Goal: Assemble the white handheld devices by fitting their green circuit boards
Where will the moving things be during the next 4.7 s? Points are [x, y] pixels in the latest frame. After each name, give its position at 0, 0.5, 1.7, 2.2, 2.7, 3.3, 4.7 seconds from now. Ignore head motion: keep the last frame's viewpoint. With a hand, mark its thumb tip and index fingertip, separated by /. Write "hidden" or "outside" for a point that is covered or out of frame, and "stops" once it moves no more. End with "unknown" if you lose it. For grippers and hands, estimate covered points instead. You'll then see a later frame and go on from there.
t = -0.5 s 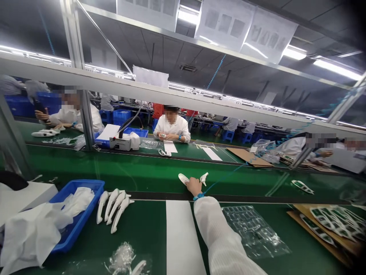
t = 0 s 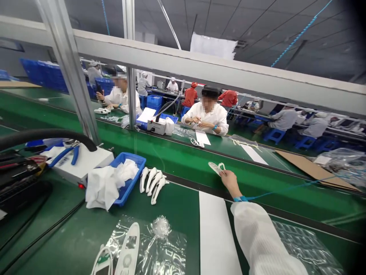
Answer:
white device body with green circuit board: [222, 168] [180, 183] [183, 187] stops
white oval front cover: [216, 169] [175, 199] stops
right hand: [217, 173]/[219, 172] [173, 215]/[169, 207] outside outside outside outside outside

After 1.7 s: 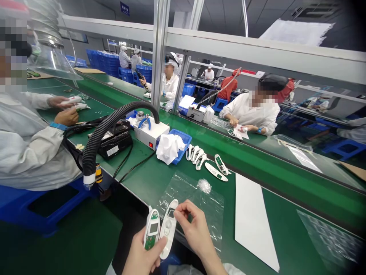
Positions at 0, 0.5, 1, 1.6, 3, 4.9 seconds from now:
white device body with green circuit board: [152, 229] [152, 230] [104, 237] [67, 212] [84, 244] [274, 246]
white oval front cover: [169, 228] [169, 229] [125, 223] [81, 206] [112, 240] [276, 249]
left hand: [170, 234]/[163, 237] [171, 236]/[163, 241] [127, 229]/[129, 230] [78, 199]/[93, 207] [101, 226]/[112, 223] [262, 255]/[249, 244]
right hand: [176, 212]/[177, 218] [175, 215]/[180, 217] [130, 218]/[131, 219] [100, 190]/[94, 210] [132, 224]/[120, 225] [262, 236]/[251, 223]

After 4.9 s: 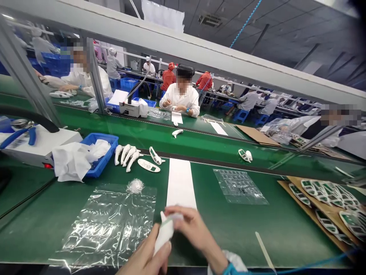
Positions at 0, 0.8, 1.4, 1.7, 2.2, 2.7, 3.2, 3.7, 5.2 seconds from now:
white device body with green circuit board: [164, 231] [161, 214] [160, 224] [160, 225] [160, 219] [164, 210] [160, 137] stops
white oval front cover: [165, 233] [163, 215] [161, 224] [161, 225] [161, 219] [165, 210] [160, 137] stops
white device body with green circuit board: [156, 156] [156, 156] [156, 156] [156, 156] [156, 156] [156, 156] [155, 157] [148, 204] hidden
white oval front cover: [249, 155] [249, 155] [249, 155] [249, 155] [249, 155] [249, 155] [249, 155] [249, 155] [199, 147]
left hand: [167, 240]/[166, 231] [168, 195]/[172, 205] [150, 207]/[166, 233] [150, 207]/[165, 232] [160, 213]/[165, 230] [145, 206]/[149, 197] [139, 199]/[145, 195] [145, 212]/[146, 186] unknown
right hand: [171, 218]/[165, 210] [191, 182]/[191, 186] [160, 211]/[163, 217] [159, 212]/[162, 220] [157, 213]/[162, 214] [169, 190]/[164, 189] [158, 161]/[160, 158] [150, 196]/[144, 198] [200, 147]/[203, 147]

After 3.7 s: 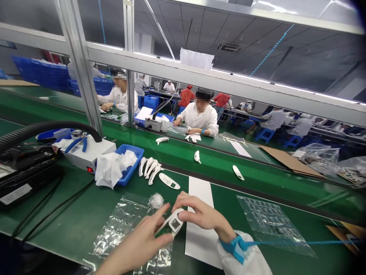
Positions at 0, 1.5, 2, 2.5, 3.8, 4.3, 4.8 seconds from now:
white device body with green circuit board: [173, 222] hidden hidden hidden outside outside outside
white oval front cover: [238, 173] [221, 168] [163, 213] hidden outside outside outside
right hand: [178, 214]/[171, 216] [221, 168]/[225, 168] [167, 191]/[167, 193] [101, 242]/[101, 253] [107, 257]/[115, 261] [102, 272]/[102, 272] [106, 262]/outside

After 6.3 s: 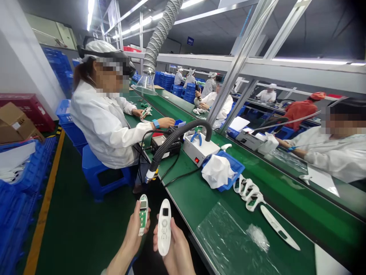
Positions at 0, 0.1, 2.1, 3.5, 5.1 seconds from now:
white device body with green circuit board: [143, 214] [144, 219] outside outside outside
white oval front cover: [165, 227] [167, 235] outside outside outside
left hand: [141, 201]/[150, 210] [142, 206]/[152, 213] outside outside unknown
right hand: [172, 215]/[158, 221] [176, 223]/[160, 225] outside outside [348, 239]/[345, 235]

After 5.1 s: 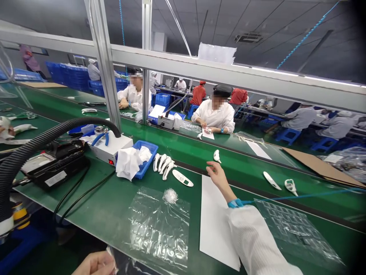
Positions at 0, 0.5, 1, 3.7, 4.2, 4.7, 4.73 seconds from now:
clear plastic backing sheet: hidden [161, 200] outside hidden hidden hidden hidden
clear sheet of small display lenses: hidden hidden hidden [203, 48] [223, 3] [191, 175] [188, 194]
right hand: [207, 165]/[207, 163] [219, 202]/[214, 198] outside/[189, 270] [202, 31]/[206, 27] outside [200, 116]/[208, 124] [191, 138]/[198, 145]

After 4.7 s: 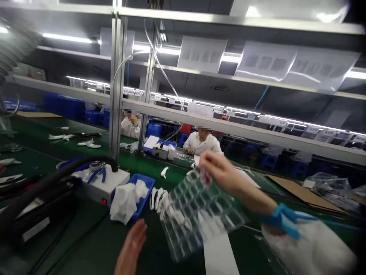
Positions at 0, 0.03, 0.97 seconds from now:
clear sheet of small display lenses: [199, 214] [198, 232] outside
right hand: [199, 162]/[205, 167] [194, 178]/[200, 184] [192, 268]/[189, 270]

